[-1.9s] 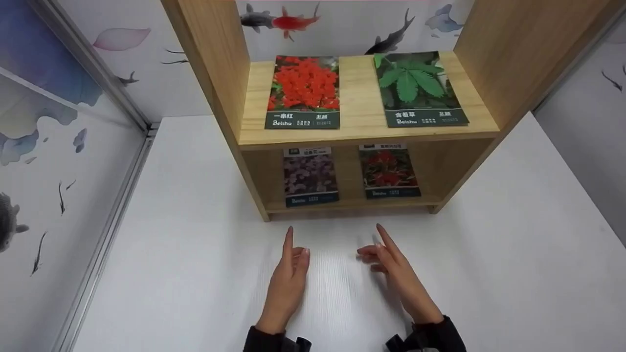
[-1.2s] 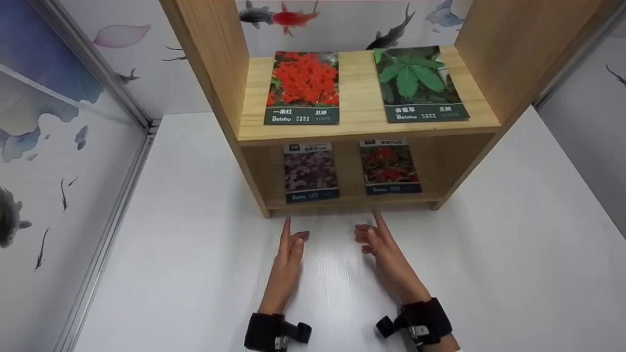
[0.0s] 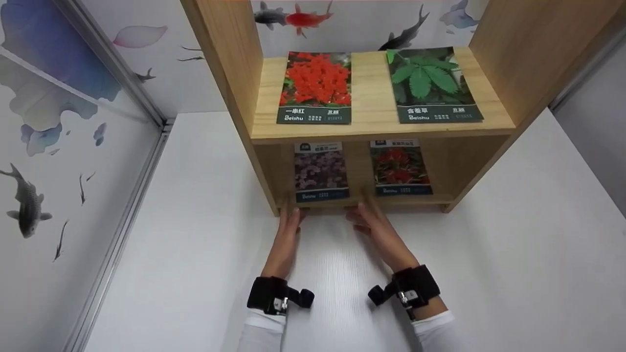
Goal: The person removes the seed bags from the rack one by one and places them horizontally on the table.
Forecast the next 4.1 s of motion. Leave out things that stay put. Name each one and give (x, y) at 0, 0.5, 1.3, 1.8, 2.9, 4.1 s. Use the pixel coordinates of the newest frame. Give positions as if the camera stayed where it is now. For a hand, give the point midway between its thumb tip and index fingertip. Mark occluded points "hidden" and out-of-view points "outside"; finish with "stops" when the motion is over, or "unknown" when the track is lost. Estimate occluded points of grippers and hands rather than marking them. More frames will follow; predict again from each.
purple flower seed packet: (321, 171) (321, 171) (320, 171) (323, 179) (327, 221) (296, 253)
left hand: (297, 202) (293, 189) (302, 186) (307, 195) (307, 239) (275, 266)
right hand: (368, 197) (359, 186) (349, 184) (351, 195) (356, 238) (323, 268)

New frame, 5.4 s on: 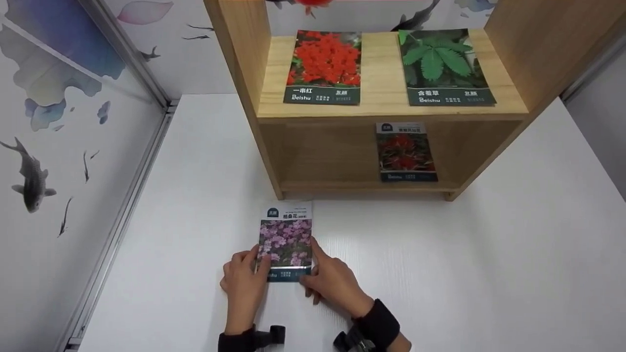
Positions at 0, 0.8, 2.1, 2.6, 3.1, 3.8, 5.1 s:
left hand: (269, 251) (265, 249) (317, 232) (342, 231) (354, 213) (361, 193) (386, 170)
right hand: (311, 257) (305, 256) (369, 233) (405, 226) (436, 214) (446, 194) (435, 168)

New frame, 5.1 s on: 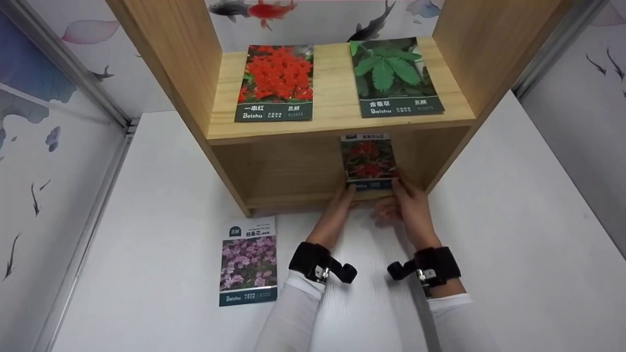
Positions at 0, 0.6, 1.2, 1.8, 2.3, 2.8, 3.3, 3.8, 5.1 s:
red balsam seed packet with white header: (370, 161) (369, 166) (368, 184) (360, 200) (355, 215) (347, 235) (328, 249) (314, 258) (296, 258)
left hand: (352, 179) (351, 185) (344, 198) (339, 216) (336, 231) (328, 246) (314, 254) (304, 262) (292, 264)
right hand: (399, 174) (399, 184) (395, 202) (390, 216) (388, 228) (382, 246) (366, 259) (352, 266) (339, 268)

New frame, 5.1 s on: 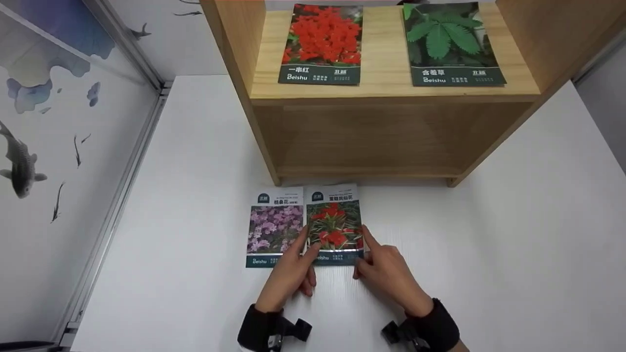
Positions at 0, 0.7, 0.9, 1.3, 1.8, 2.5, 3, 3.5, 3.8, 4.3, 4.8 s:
red balsam seed packet with white header: (334, 225) (336, 224) (337, 227) (333, 234) (387, 260) stops
left hand: (319, 234) (319, 235) (319, 234) (320, 230) (345, 215) (383, 153) (403, 114) (413, 87) (412, 73) (424, 67) (421, 70)
right hand: (364, 243) (363, 246) (364, 246) (366, 236) (406, 204) (496, 149) (521, 100) (520, 77) (512, 66) (500, 64) (495, 66)

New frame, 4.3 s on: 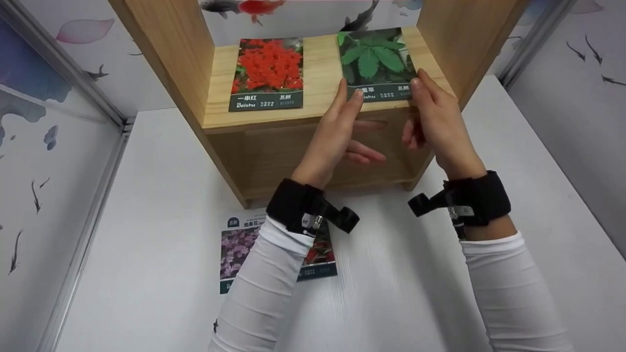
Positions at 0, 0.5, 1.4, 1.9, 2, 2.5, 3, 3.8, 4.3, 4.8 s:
green leaf seed packet: (378, 64) (378, 65) (381, 87) (377, 108) (376, 111) (378, 132) (383, 157) (379, 184) (370, 203) (370, 218)
left hand: (354, 87) (352, 90) (349, 107) (345, 127) (346, 131) (346, 155) (349, 180) (347, 209) (346, 224) (347, 237)
right hand: (420, 79) (417, 81) (422, 106) (418, 130) (419, 133) (422, 156) (427, 183) (421, 210) (405, 226) (401, 238)

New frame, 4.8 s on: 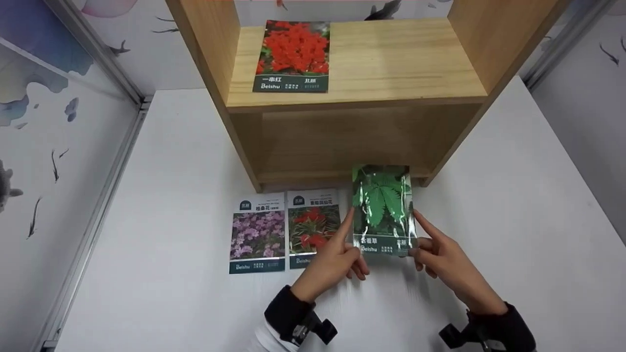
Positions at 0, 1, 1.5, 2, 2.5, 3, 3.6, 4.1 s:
green leaf seed packet: (383, 210) (375, 223) (375, 225) (374, 226) stops
right hand: (414, 232) (406, 240) (403, 242) (400, 243) (395, 242) (397, 244) (399, 240) (403, 224)

